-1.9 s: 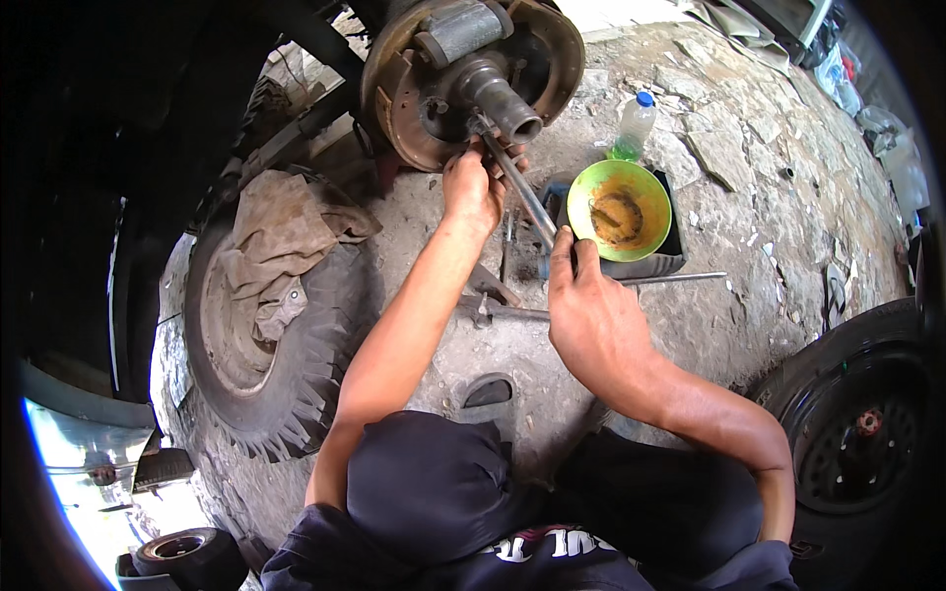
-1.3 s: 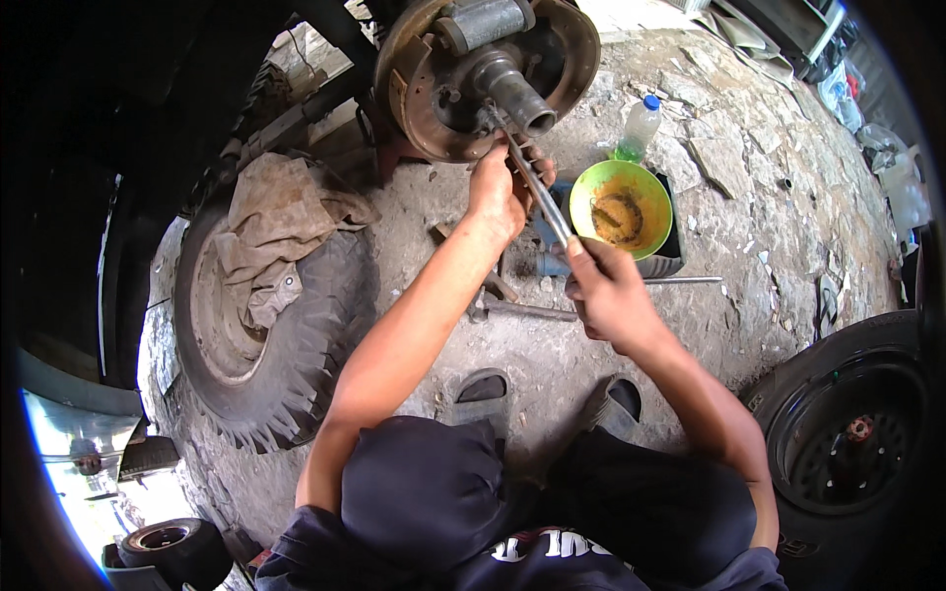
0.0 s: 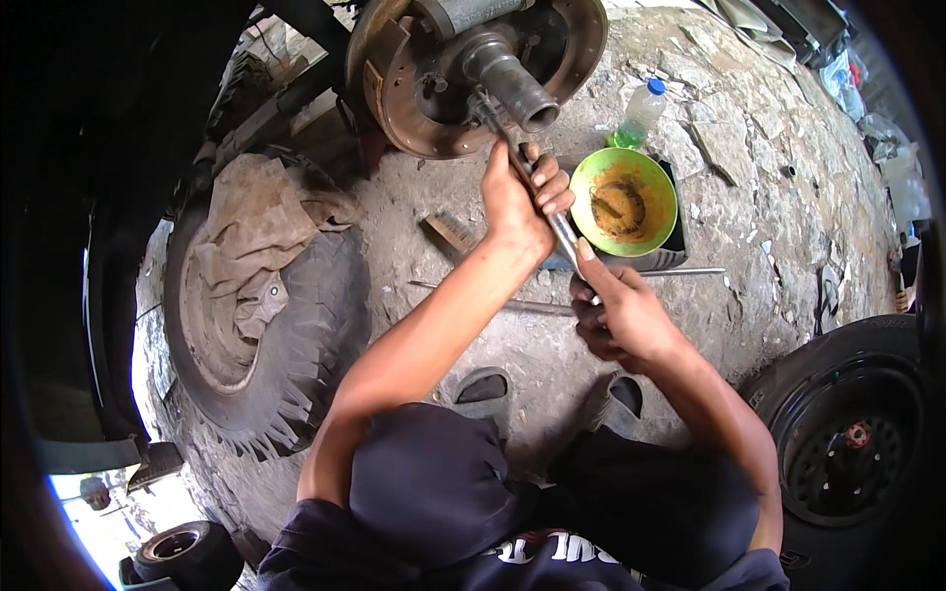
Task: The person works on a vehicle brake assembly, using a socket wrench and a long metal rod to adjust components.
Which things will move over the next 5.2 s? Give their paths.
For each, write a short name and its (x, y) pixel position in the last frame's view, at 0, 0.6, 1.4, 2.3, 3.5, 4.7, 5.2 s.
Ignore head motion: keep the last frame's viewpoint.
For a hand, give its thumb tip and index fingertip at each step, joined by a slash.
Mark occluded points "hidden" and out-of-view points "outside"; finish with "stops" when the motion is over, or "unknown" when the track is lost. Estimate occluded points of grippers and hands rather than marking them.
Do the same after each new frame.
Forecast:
chrome socket wrench with long extension: (541, 197) (553, 196) (545, 180) (548, 182) (554, 184) (551, 182) (559, 185)
right hand: (585, 249)/(594, 295) (602, 244)/(603, 298) (586, 244)/(603, 300) (582, 257)/(589, 305) (585, 264)/(591, 264) (595, 279)/(602, 246) (601, 287)/(609, 253)

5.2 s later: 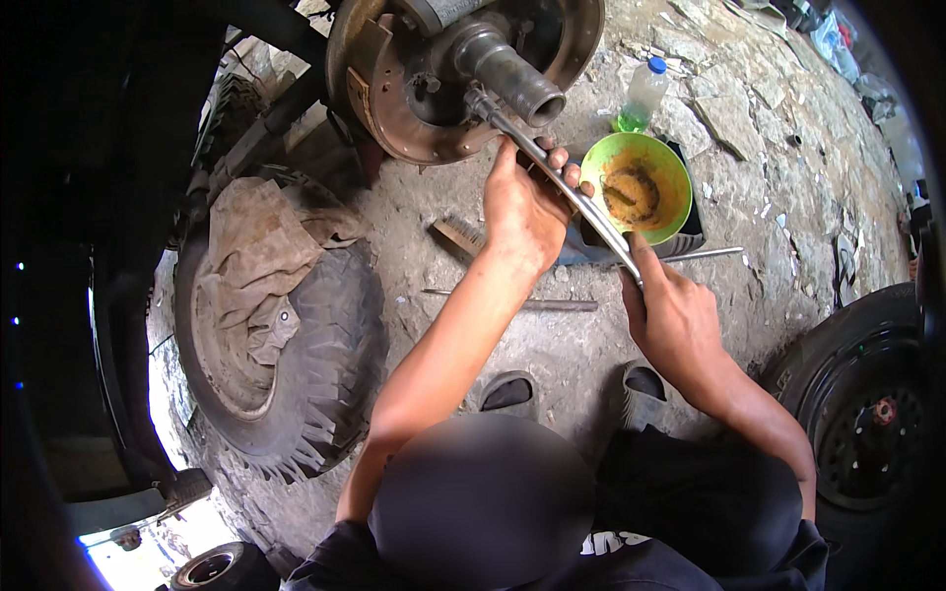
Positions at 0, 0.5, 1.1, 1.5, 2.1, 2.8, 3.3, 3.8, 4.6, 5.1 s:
chrome socket wrench with long extension: (565, 183) (564, 190) (560, 195) (552, 197) stops
left hand: (496, 129)/(541, 151) (493, 128)/(525, 137) (483, 126)/(511, 117) (488, 125)/(507, 116) (519, 141)/(534, 138) (515, 136)/(539, 146) (510, 134)/(545, 153) (520, 148)/(554, 173) (492, 126)/(528, 153) (495, 123)/(530, 150)
right hand: (620, 287)/(625, 250) (609, 281)/(621, 273) (610, 288)/(616, 259) (594, 286)/(597, 282) (608, 263)/(594, 293) (604, 260)/(587, 293) (601, 264)/(611, 273) (597, 267)/(605, 272) (601, 247)/(596, 298) (597, 242)/(594, 292)

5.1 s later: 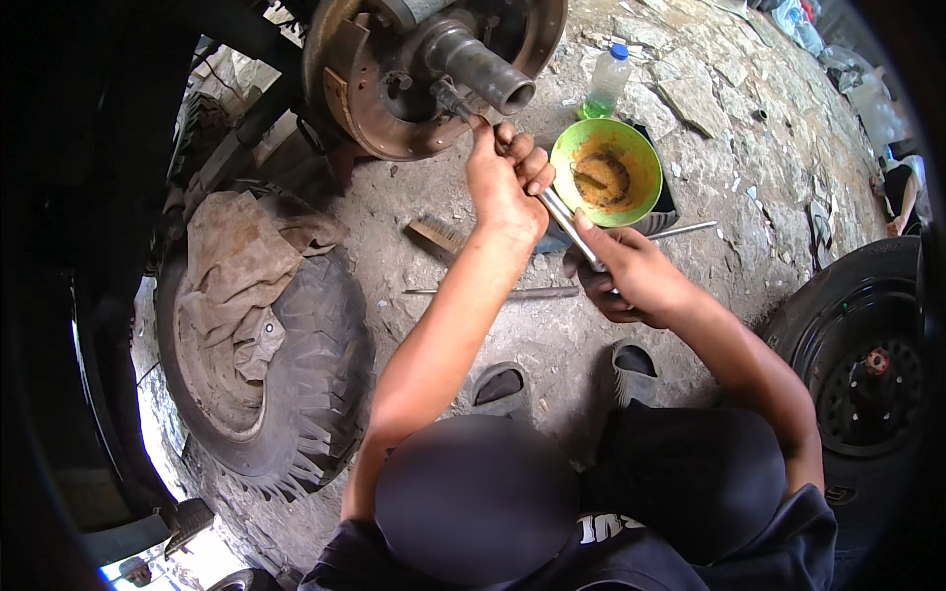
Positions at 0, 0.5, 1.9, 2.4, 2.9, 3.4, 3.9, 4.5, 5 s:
chrome socket wrench with long extension: (535, 183) (536, 180) (538, 192) (533, 230) (526, 219) (545, 208) (539, 206) (545, 191) (544, 194)
long steel rod: (658, 235) (658, 235) (658, 235) (658, 235) (636, 251) (667, 257) (748, 241) (723, 257) (658, 248)
left hand: (474, 115)/(510, 138) (478, 112)/(510, 129) (494, 145)/(542, 144) (492, 148)/(527, 147) (477, 139)/(510, 139) (492, 125)/(512, 130) (480, 126)/(510, 129) (490, 129)/(518, 134) (488, 139)/(521, 139)
right hand: (581, 221)/(581, 270) (579, 210)/(580, 259) (588, 275)/(593, 294) (674, 259)/(674, 246) (667, 257)/(662, 244) (672, 261)/(676, 251) (726, 227)/(744, 200) (713, 263)/(730, 215) (613, 324)/(626, 277)

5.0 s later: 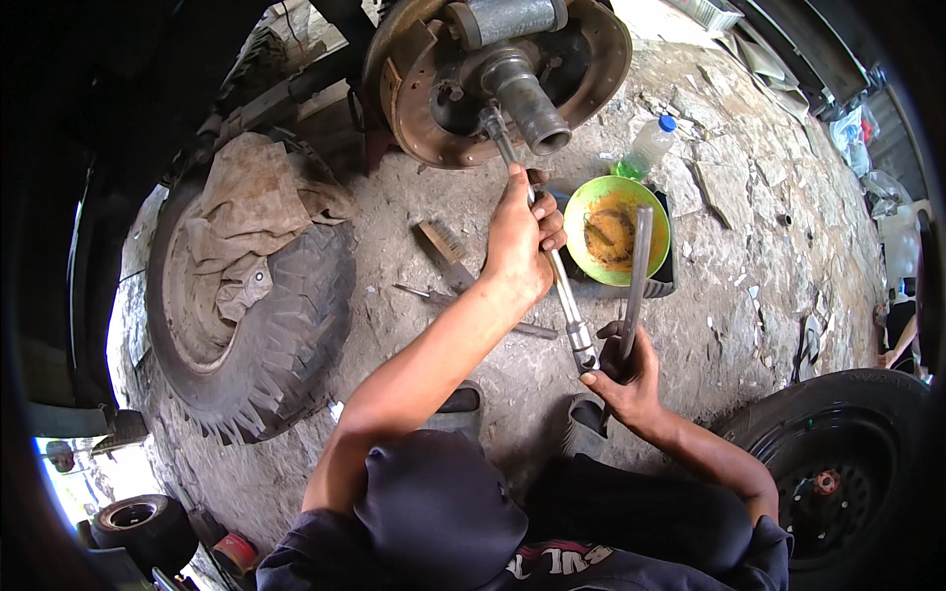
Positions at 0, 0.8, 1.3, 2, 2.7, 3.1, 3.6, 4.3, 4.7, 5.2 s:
chrome socket wrench with long extension: (547, 236) (544, 243) (553, 236) (548, 241) (541, 245) (543, 241) (554, 235) (592, 280) (550, 284) (553, 244)
long steel rod: (631, 318) (610, 325) (628, 329) (731, 304) (714, 304) (673, 319) (614, 340) (582, 397) (613, 427) (698, 340)
left hand: (511, 169)/(542, 179) (517, 182)/(544, 189) (528, 192)/(569, 191) (520, 183)/(562, 189) (513, 183)/(555, 191) (515, 186)/(549, 206) (523, 176)/(549, 216) (579, 232)/(597, 274) (503, 222)/(565, 265) (496, 146)/(536, 183)
right hand: (576, 376)/(601, 336) (583, 372)/(587, 363) (619, 330)/(596, 348) (733, 312)/(724, 285) (719, 311)/(709, 282) (667, 329)/(664, 299) (597, 338)/(595, 327) (542, 377)/(541, 397) (581, 405)/(603, 344) (609, 342)/(609, 283)

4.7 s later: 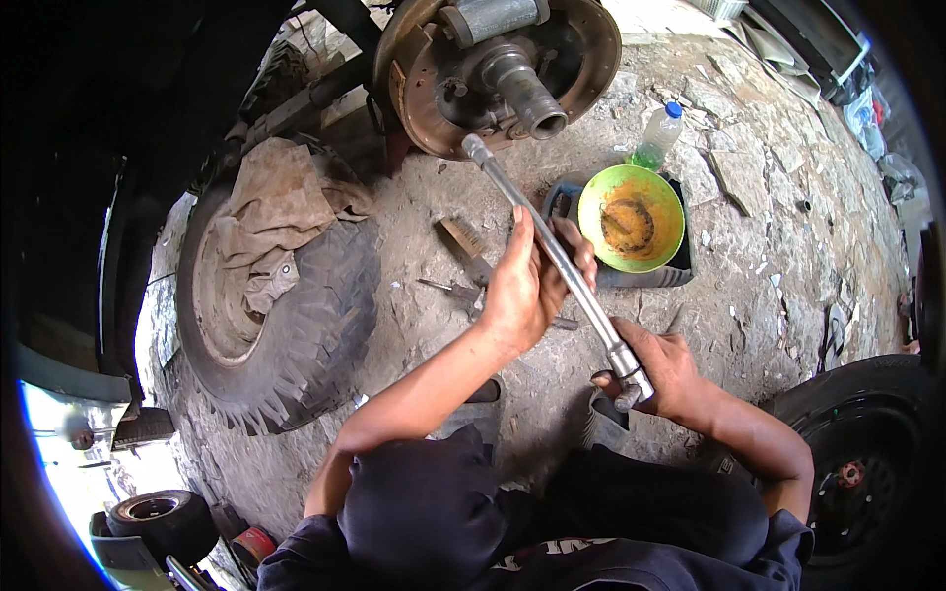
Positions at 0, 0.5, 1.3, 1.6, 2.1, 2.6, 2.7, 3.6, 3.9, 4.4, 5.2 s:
chrome socket wrench with long extension: (559, 262) (555, 220) (544, 220) (545, 214) (548, 218) (547, 212) (550, 215) (543, 206) (553, 223) (546, 217) (561, 239)
long steel rod: (619, 399) (694, 296) (712, 271) (683, 291) (539, 362) (672, 309) (673, 312) (605, 327) (544, 389) (597, 360) (671, 350)
left hand: (511, 204)/(572, 243) (500, 135)/(538, 166) (486, 123)/(511, 150) (485, 116)/(506, 138) (492, 129)/(522, 154) (486, 126)/(531, 145) (487, 122)/(531, 141) (498, 147)/(545, 169) (529, 172)/(560, 205) (504, 153)/(556, 181) (400, 47)/(395, 28)
right hand: (594, 385)/(613, 321) (616, 314)/(609, 253) (625, 300)/(600, 248) (604, 315)/(584, 244) (598, 301)/(572, 276) (591, 335)/(595, 255) (595, 330)/(591, 245) (574, 304)/(576, 240) (594, 328)/(565, 284) (577, 327)/(589, 250) (615, 330)/(621, 260)

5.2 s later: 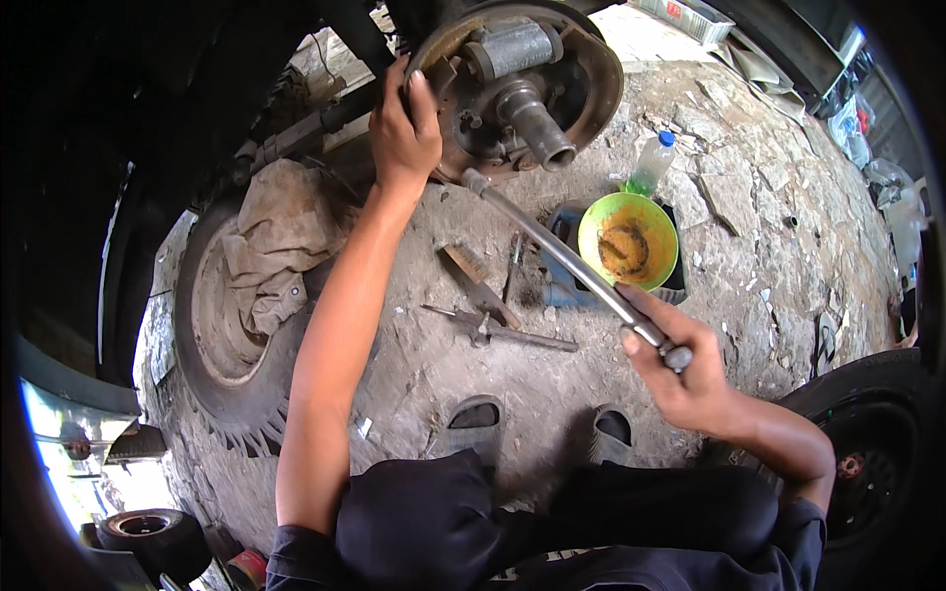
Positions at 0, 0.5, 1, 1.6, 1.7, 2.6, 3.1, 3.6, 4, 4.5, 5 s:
chrome socket wrench with long extension: (573, 263) (592, 265) (558, 226) (544, 215) (537, 215) (551, 212) (532, 220) (538, 226) (544, 217) stops
long steel rod: (676, 359) (665, 392) (602, 322) (607, 355) (595, 356) (628, 320) (497, 395) (500, 379) (524, 373) (585, 350) (597, 361)
left hand: (423, 76)/(416, 56) (462, 93)/(418, 58) (469, 81)/(414, 60) (465, 81)/(412, 55) (464, 79)/(411, 51) (466, 78)/(409, 56) (468, 84)/(406, 56) (558, 320)/(567, 345) (581, 266)/(597, 330) (592, 282)/(597, 321) (593, 272)/(606, 295)
right hand: (625, 344)/(628, 281) (636, 326)/(624, 301) (587, 313)/(596, 267) (588, 314)/(593, 263) (581, 316)/(588, 264) (583, 292)/(585, 262) (585, 278)/(568, 284) (611, 273)/(571, 279) (624, 275)/(627, 316) (702, 235)/(693, 281) (619, 371)/(613, 297)

